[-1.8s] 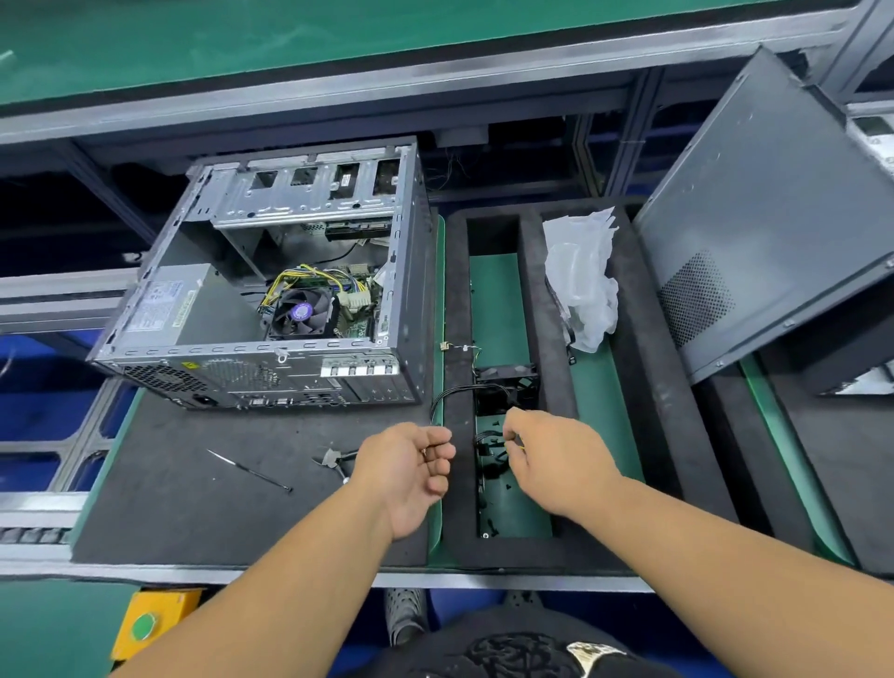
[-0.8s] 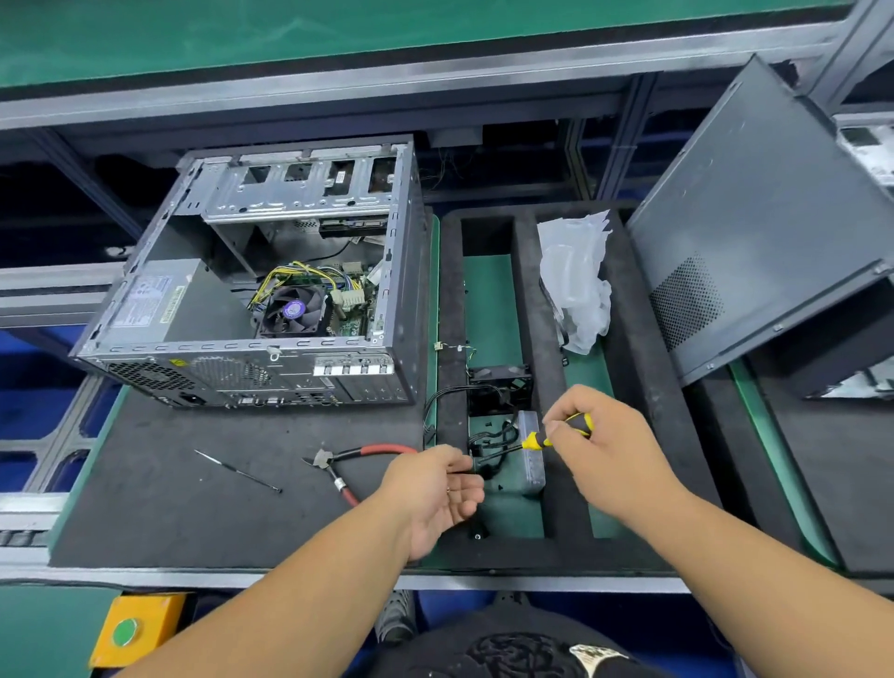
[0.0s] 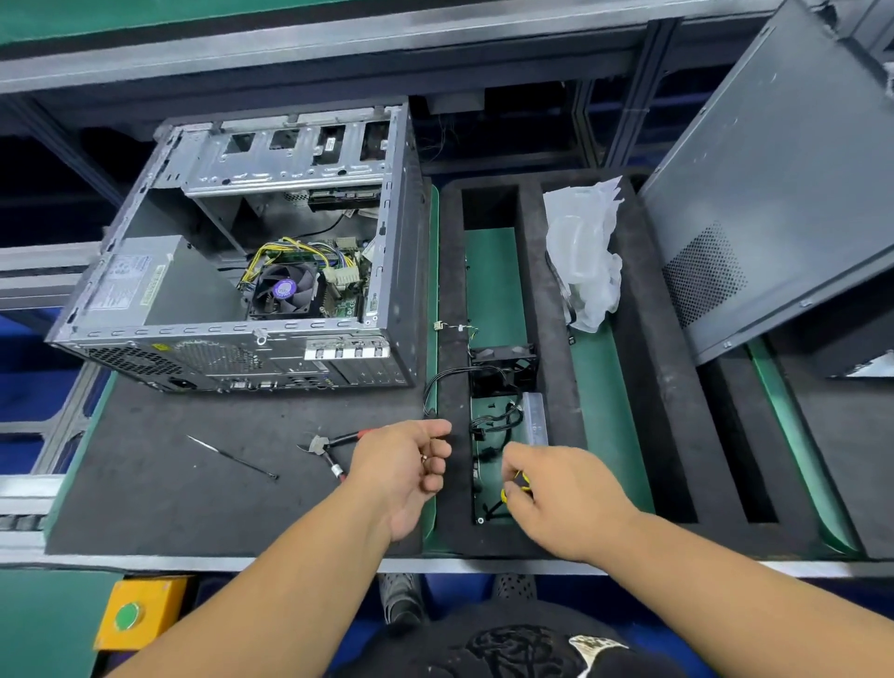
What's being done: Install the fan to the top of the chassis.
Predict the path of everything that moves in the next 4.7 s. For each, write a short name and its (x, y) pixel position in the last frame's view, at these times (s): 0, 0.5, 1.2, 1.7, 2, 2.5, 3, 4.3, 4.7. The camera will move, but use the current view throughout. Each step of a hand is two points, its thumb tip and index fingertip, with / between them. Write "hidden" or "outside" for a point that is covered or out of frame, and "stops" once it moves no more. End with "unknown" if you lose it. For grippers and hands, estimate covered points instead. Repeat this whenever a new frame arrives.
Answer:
yellow and black screwdriver: (513, 489) (510, 487) (545, 452) (553, 434) (586, 402) (589, 382) (559, 369) (505, 373) (546, 322)
black case fan: (501, 369) (501, 369) (501, 369) (501, 369) (501, 369) (501, 369) (503, 366) (496, 340) (496, 340)
bunch of small silver screws: (422, 459) (424, 458) (431, 458) (436, 459) (439, 459) hidden hidden hidden (448, 399)
left hand: (426, 451)/(448, 435) (424, 456)/(446, 436) (437, 455)/(459, 442) (477, 444)/(490, 445) (443, 454)/(465, 438) (434, 465)/(461, 434) (465, 387)/(477, 395) (417, 440)/(439, 423) (451, 357)/(475, 371)
right hand: (508, 483)/(513, 482) (509, 478)/(513, 476) (559, 440)/(560, 441) (576, 412)/(575, 421) (614, 391)/(605, 388) (610, 378)/(605, 373) (569, 362)/(569, 360) (502, 371)/(502, 368) (574, 311)/(567, 308)

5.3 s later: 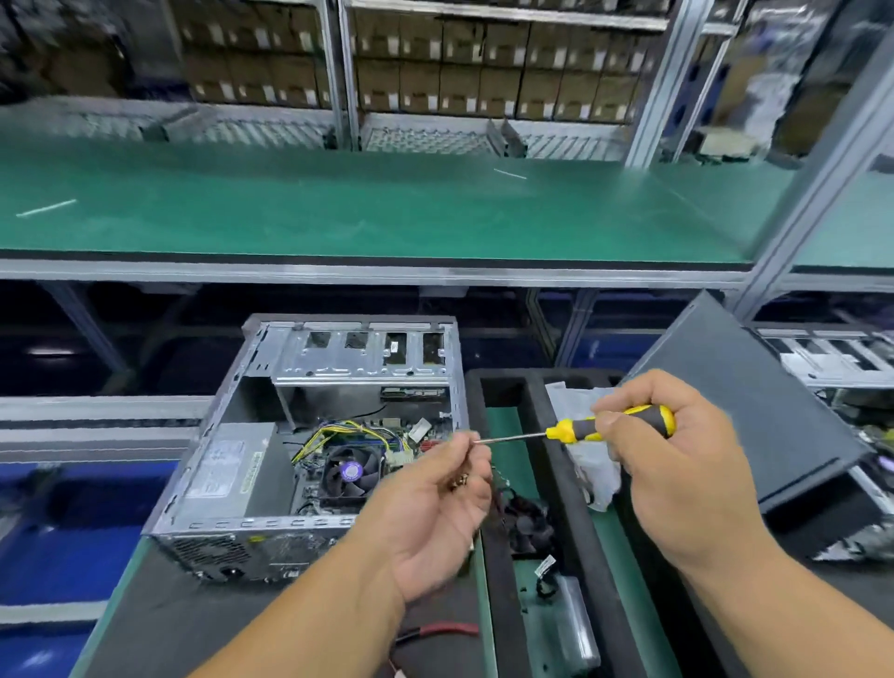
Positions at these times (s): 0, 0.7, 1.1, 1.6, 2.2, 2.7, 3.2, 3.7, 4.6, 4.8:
yellow and black screwdriver: (570, 431) (429, 312) (389, 305) (386, 312) (378, 312) (378, 311) (378, 309) (383, 314) stops
bunch of small silver screws: (458, 481) (367, 430) hidden hidden hidden hidden hidden hidden hidden hidden
left hand: (477, 446)/(488, 446) (368, 405)/(385, 400) (382, 409)/(369, 409) (385, 411)/(373, 408) (387, 413)/(377, 407) (387, 412)/(378, 406) (386, 412)/(378, 407) (378, 415)/(381, 406) (382, 386)/(397, 381) (387, 390)/(395, 376)
right hand: (610, 423)/(597, 420) (436, 295)/(437, 302) (394, 288)/(393, 293) (390, 293)/(390, 299) (373, 283)/(376, 291) (367, 282)/(377, 284) (371, 283)/(366, 287) (364, 278)/(381, 273) (372, 284)/(381, 275) (379, 278)/(391, 274)

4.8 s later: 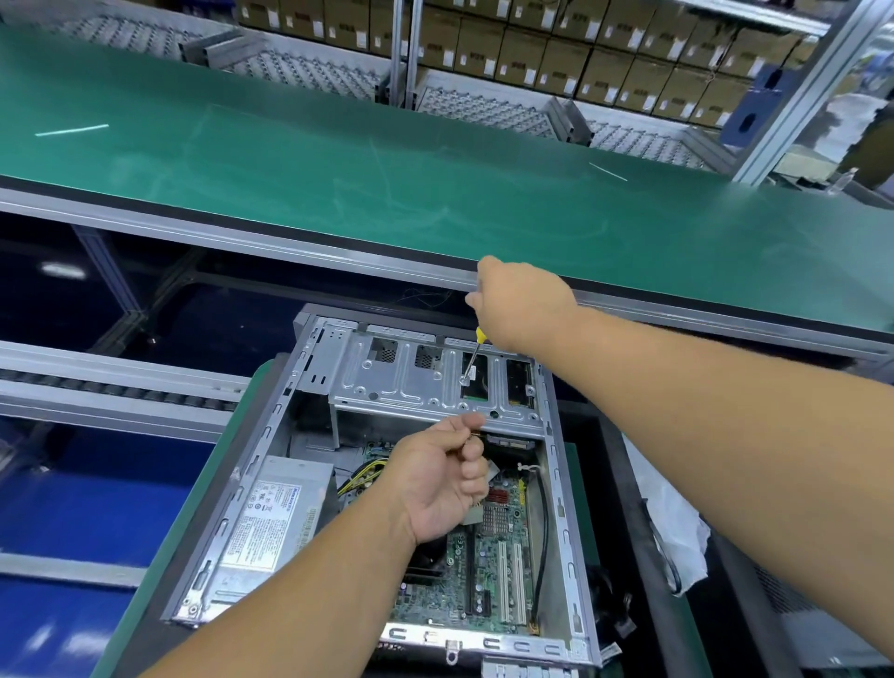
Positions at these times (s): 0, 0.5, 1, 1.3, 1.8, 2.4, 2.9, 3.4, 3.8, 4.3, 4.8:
yellow and black screwdriver: (481, 335) (475, 336) (474, 332) (473, 332) (477, 333) (495, 360) (497, 359) (496, 357) (476, 356) stops
left hand: (472, 439)/(486, 425) (477, 416)/(481, 418) (452, 397)/(464, 417) (455, 402)/(461, 418) (456, 405)/(462, 418) (449, 401)/(460, 413) (445, 396)/(456, 408) (417, 425)/(455, 441) (431, 442)/(458, 447) (458, 451)/(456, 452) (447, 460)/(458, 449)
right hand: (478, 292)/(495, 290) (471, 302)/(467, 296) (467, 308)/(456, 272) (474, 309)/(466, 258) (471, 311)/(471, 278) (502, 333)/(511, 295) (504, 335)/(514, 294) (494, 342)/(494, 301) (466, 346)/(466, 297) (475, 327)/(485, 282) (479, 323)/(477, 280)

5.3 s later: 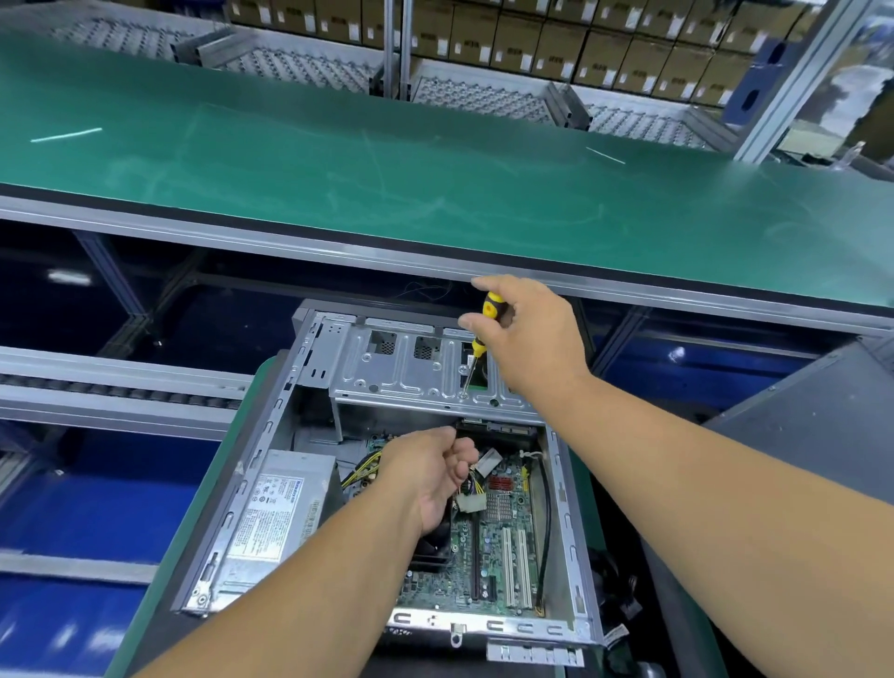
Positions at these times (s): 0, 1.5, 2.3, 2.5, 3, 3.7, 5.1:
yellow and black screwdriver: (481, 343) (475, 347) (503, 356) (517, 359) (525, 372) (566, 360) (558, 356)
left hand: (451, 439)/(458, 438) (449, 392)/(458, 421) (450, 396)/(460, 406) (453, 393)/(462, 404) (461, 392)/(480, 407) (467, 430)/(485, 421) (474, 417)/(494, 420)
right hand: (471, 312)/(478, 272) (468, 327)/(465, 269) (517, 324)/(521, 286) (532, 329)/(539, 293) (539, 350)/(541, 324) (568, 336)/(561, 305) (548, 322)/(554, 284)

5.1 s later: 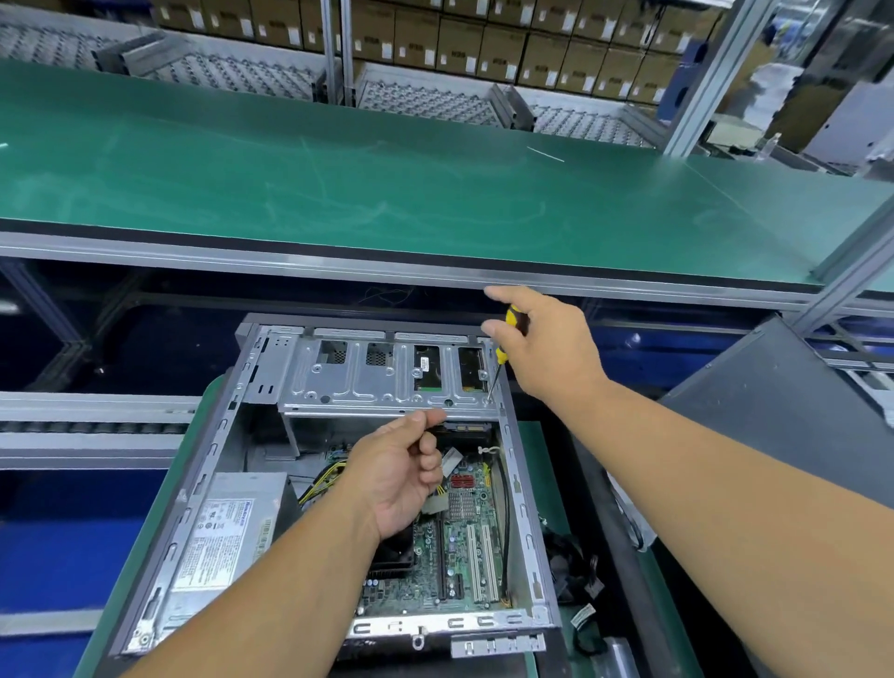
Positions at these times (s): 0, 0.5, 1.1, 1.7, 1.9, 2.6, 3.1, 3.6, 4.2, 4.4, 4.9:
yellow and black screwdriver: (503, 351) (498, 349) (509, 346) (495, 349) (494, 369) (495, 373) (507, 324) (496, 326) (491, 322) (498, 325) (490, 328)
left hand: (426, 418)/(446, 419) (438, 429)/(450, 424) (445, 410)/(445, 431) (442, 420)/(445, 422) (435, 422)/(446, 412) (435, 415)/(450, 401) (440, 424)/(450, 411) (423, 430)/(433, 424) (423, 429)/(429, 431) (423, 429)/(427, 430) (419, 430)/(420, 429)
right hand: (491, 319)/(494, 281) (489, 321)/(491, 272) (493, 318)/(502, 276) (502, 317)/(507, 279) (503, 340)/(506, 302) (509, 346)/(516, 324) (508, 301)/(503, 279) (487, 303)/(487, 279) (485, 293)/(485, 247) (483, 290)/(499, 255) (487, 304)/(486, 253)

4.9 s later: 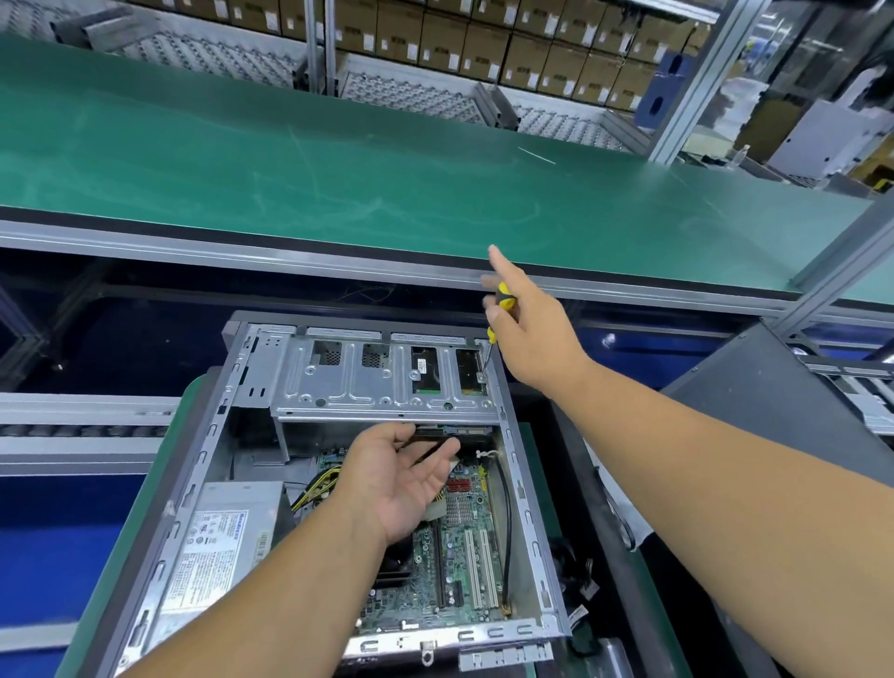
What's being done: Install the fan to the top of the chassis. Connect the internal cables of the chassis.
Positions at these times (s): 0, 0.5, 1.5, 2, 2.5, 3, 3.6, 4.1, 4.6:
yellow and black screwdriver: (494, 330) (505, 332) (508, 331) (580, 411) (696, 625) (693, 654) (654, 671) outside outside
black cable with white tag: (578, 622) (578, 622) (578, 622) (578, 622) (578, 622) (578, 622) (596, 591) (610, 544) (577, 560)
left hand: (420, 434)/(421, 433) (417, 430)/(423, 427) (403, 445)/(409, 440) (405, 520)/(417, 506) (647, 597)/(660, 579) (551, 609)/(549, 568) (654, 510)/(642, 531) (618, 418)/(619, 479) (519, 394)/(566, 411)
right hand: (491, 305)/(492, 253) (496, 294)/(509, 268) (509, 323)/(502, 284) (594, 385)/(598, 406) (695, 625)/(686, 620) (695, 675)/(682, 636) outside/(621, 673) outside/(529, 646) outside/(571, 665)

